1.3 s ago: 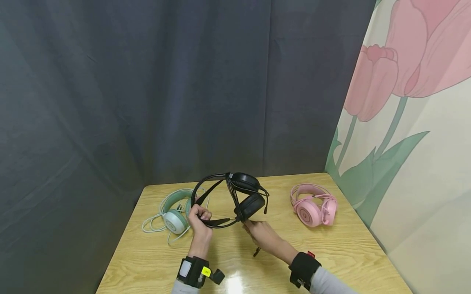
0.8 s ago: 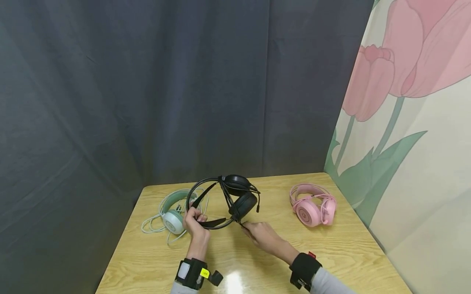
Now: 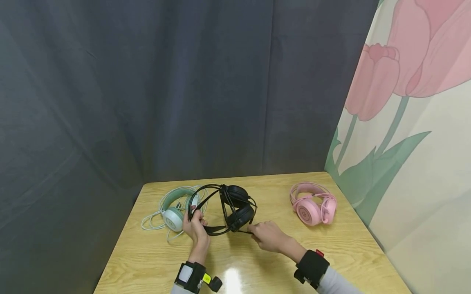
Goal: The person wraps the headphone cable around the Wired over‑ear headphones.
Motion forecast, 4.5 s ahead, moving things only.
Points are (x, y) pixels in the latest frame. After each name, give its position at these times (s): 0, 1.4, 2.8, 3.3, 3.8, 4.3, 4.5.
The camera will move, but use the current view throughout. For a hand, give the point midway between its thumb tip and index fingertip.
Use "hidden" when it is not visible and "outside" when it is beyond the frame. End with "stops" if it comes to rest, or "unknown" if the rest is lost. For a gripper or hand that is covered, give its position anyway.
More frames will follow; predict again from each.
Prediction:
black wired headphones: (226, 209) (237, 224) (236, 226) (246, 210) (252, 203) (257, 198) (256, 198)
left hand: (204, 211) (217, 212) (215, 214) (213, 220) (204, 223) (182, 223) (178, 222)
right hand: (256, 236) (250, 220) (249, 242) (253, 222) (253, 210) (253, 200) (252, 199)

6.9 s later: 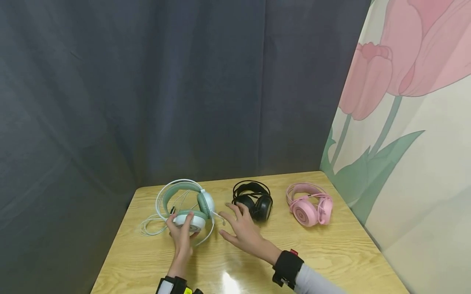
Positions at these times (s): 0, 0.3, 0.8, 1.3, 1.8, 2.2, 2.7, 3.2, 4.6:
mint green wired headphones: (186, 207) (192, 205) (199, 207) (211, 215) (226, 231) (231, 232) (228, 225) (227, 225) (225, 235)
left hand: (189, 214) (196, 214) (192, 216) (182, 210) (202, 213) (214, 223) (203, 220) (200, 219) (203, 223)
right hand: (225, 223) (210, 221) (214, 219) (231, 233) (251, 245) (257, 243) (267, 230) (262, 242) (259, 232)

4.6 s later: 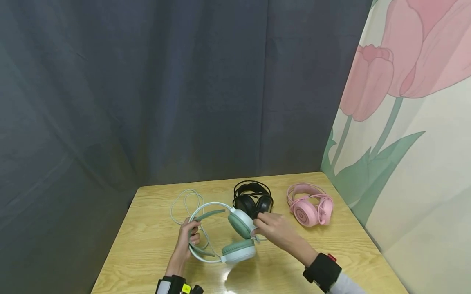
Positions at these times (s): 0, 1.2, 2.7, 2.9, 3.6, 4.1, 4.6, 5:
mint green wired headphones: (226, 234) (222, 241) (233, 243) (233, 238) (229, 234) (229, 231) (232, 219) (232, 214)
left hand: (204, 222) (201, 228) (215, 225) (212, 222) (205, 222) (205, 219) (206, 211) (205, 210)
right hand: (260, 231) (265, 237) (250, 221) (252, 213) (257, 211) (251, 217) (240, 234) (242, 233)

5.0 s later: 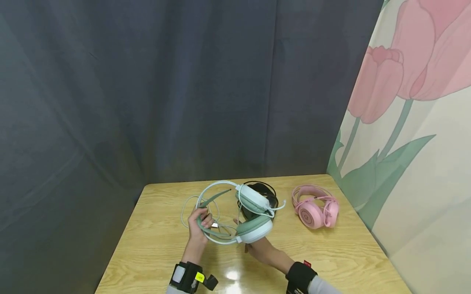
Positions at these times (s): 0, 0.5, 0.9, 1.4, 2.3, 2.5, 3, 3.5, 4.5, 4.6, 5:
mint green wired headphones: (237, 213) (231, 209) (227, 211) (217, 211) (218, 219) (223, 222) (229, 229) (235, 248) (235, 246) (234, 242) (233, 232)
left hand: (210, 209) (207, 206) (203, 209) (194, 211) (196, 216) (201, 216) (207, 217) (217, 226) (214, 224) (211, 224) (208, 221)
right hand: (246, 233) (245, 238) (251, 240) (253, 247) (263, 230) (261, 234) (265, 229) (264, 230) (271, 222) (271, 220) (269, 217)

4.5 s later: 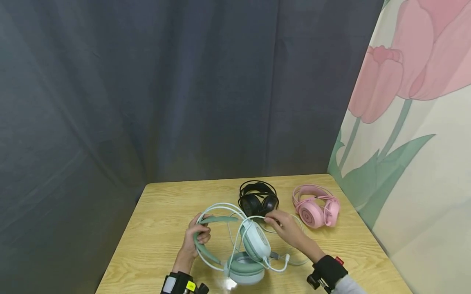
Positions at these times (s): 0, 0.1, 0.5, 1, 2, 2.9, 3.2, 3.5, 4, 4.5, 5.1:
mint green wired headphones: (235, 244) (234, 241) (234, 231) (238, 215) (217, 210) (219, 219) (225, 223) (229, 230) (243, 251) (239, 246) (234, 238)
left hand: (215, 223) (212, 222) (209, 219) (210, 215) (197, 210) (198, 215) (202, 218) (207, 220) (228, 227) (222, 225) (212, 220)
right hand: (272, 221) (272, 219) (269, 216) (258, 227) (256, 238) (271, 222) (268, 220) (270, 219) (262, 229) (266, 218) (267, 216)

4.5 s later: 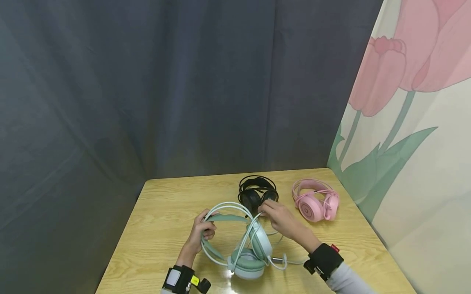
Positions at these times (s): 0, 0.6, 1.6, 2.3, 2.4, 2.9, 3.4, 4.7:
mint green wired headphones: (239, 242) (234, 234) (235, 210) (231, 202) (228, 199) (225, 202) (222, 205) (217, 212)
left hand: (222, 221) (211, 216) (207, 209) (202, 206) (201, 205) (201, 203) (199, 205) (196, 211)
right hand: (266, 214) (266, 211) (246, 222) (242, 230) (242, 230) (243, 234) (248, 237) (257, 224)

